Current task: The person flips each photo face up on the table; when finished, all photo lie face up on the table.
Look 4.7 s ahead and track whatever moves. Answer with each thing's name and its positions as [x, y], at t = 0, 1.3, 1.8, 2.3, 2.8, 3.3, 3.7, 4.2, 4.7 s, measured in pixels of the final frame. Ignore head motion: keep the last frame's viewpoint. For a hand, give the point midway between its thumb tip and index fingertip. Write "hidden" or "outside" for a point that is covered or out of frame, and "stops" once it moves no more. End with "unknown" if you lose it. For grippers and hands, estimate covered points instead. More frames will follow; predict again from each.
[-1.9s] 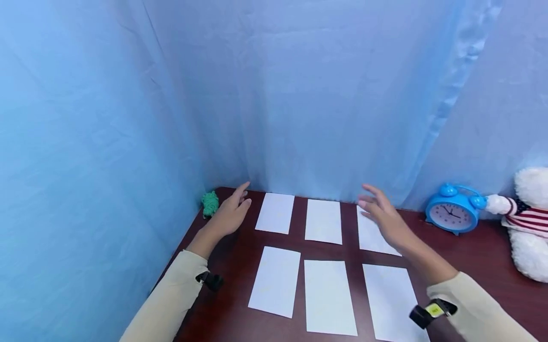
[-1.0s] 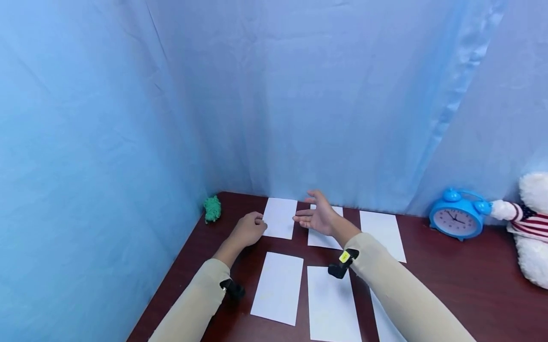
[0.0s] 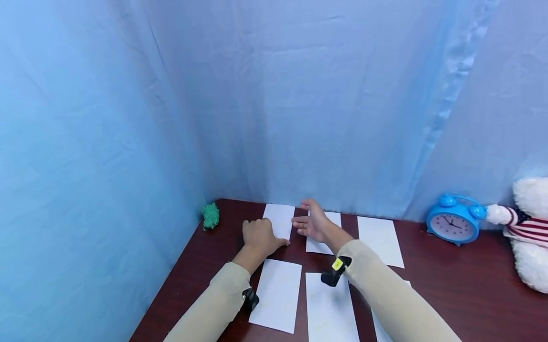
left hand: [282, 236] [284, 207] [274, 204] [265, 217] [272, 225] [303, 227] [317, 230] [320, 232] [321, 233]
right hand: [307, 203] [305, 202] [294, 204] [314, 204] [350, 206] [357, 207] [356, 207] [351, 212] [351, 210]

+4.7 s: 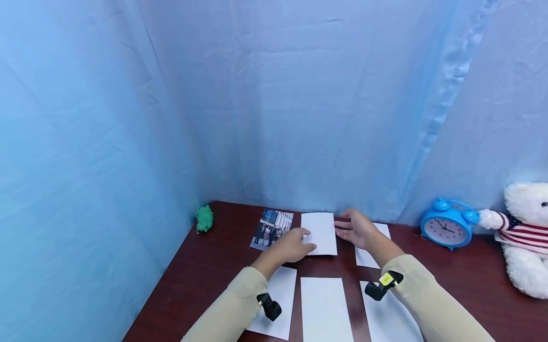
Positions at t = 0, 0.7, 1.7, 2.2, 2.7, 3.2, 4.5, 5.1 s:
photo of a ramen bowl: [319, 234] [321, 231] [315, 229] [303, 231] [312, 238] [316, 240] [312, 236] [312, 236]
left hand: [316, 237] [325, 238] [313, 223] [302, 224] [303, 241] [311, 237] [362, 248] [368, 246]
right hand: [347, 214] [342, 207] [330, 200] [321, 206] [330, 216] [371, 211] [392, 216] [386, 204]

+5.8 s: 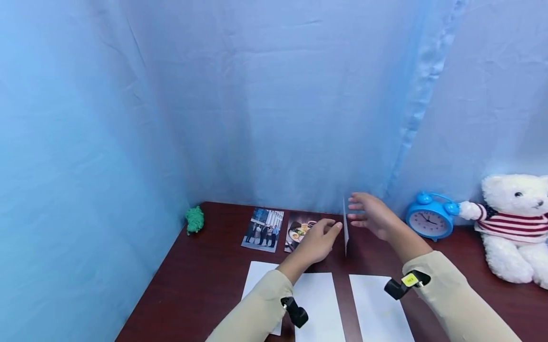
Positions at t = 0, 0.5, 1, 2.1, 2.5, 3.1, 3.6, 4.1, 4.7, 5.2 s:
left hand: [342, 221] [335, 231] [327, 233] [273, 284] [264, 275] [254, 287] [259, 290] [266, 293] [271, 283] [268, 285]
right hand: [357, 195] [358, 214] [368, 215] [315, 266] [305, 255] [292, 256] [292, 256] [292, 252] [290, 245] [285, 245]

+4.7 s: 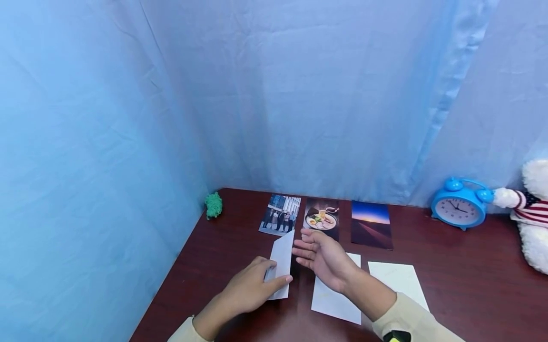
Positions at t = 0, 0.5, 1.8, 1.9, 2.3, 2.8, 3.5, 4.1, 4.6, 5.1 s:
photo of a steak plate: [281, 265] [277, 262] [261, 274] stops
photo of silhouettes against a pink sky: [337, 293] [337, 293] [337, 293] [337, 293] [337, 293] [337, 293] [325, 282] [327, 271] [324, 262] [311, 261]
left hand: [287, 269] [285, 270] [245, 275] [246, 277] [269, 276] [319, 290] [314, 286] [331, 276] [329, 273] [309, 266]
right hand: [307, 233] [302, 232] [363, 245] [363, 247] [367, 251] [362, 248] [355, 239] [360, 233] [351, 230] [347, 242]

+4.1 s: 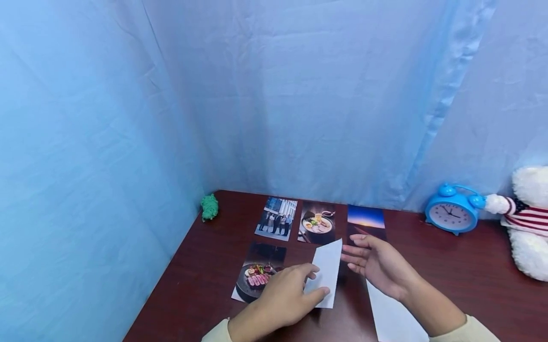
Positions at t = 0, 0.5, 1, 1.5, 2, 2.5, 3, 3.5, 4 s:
photo of silhouettes against a pink sky: [325, 274] [322, 265] [308, 264] [308, 271] [312, 282] stops
photo with a white back: [392, 316] [392, 316] [392, 316] [392, 316] [392, 316] [392, 316] [392, 316] [392, 316] [405, 314]
left hand: [328, 279] [326, 276] [305, 268] [297, 270] [301, 288] [337, 285] [376, 304] [388, 311] [384, 303]
right hand: [356, 236] [348, 233] [344, 245] [340, 247] [347, 249] [378, 238] [414, 251] [417, 252] [408, 251]

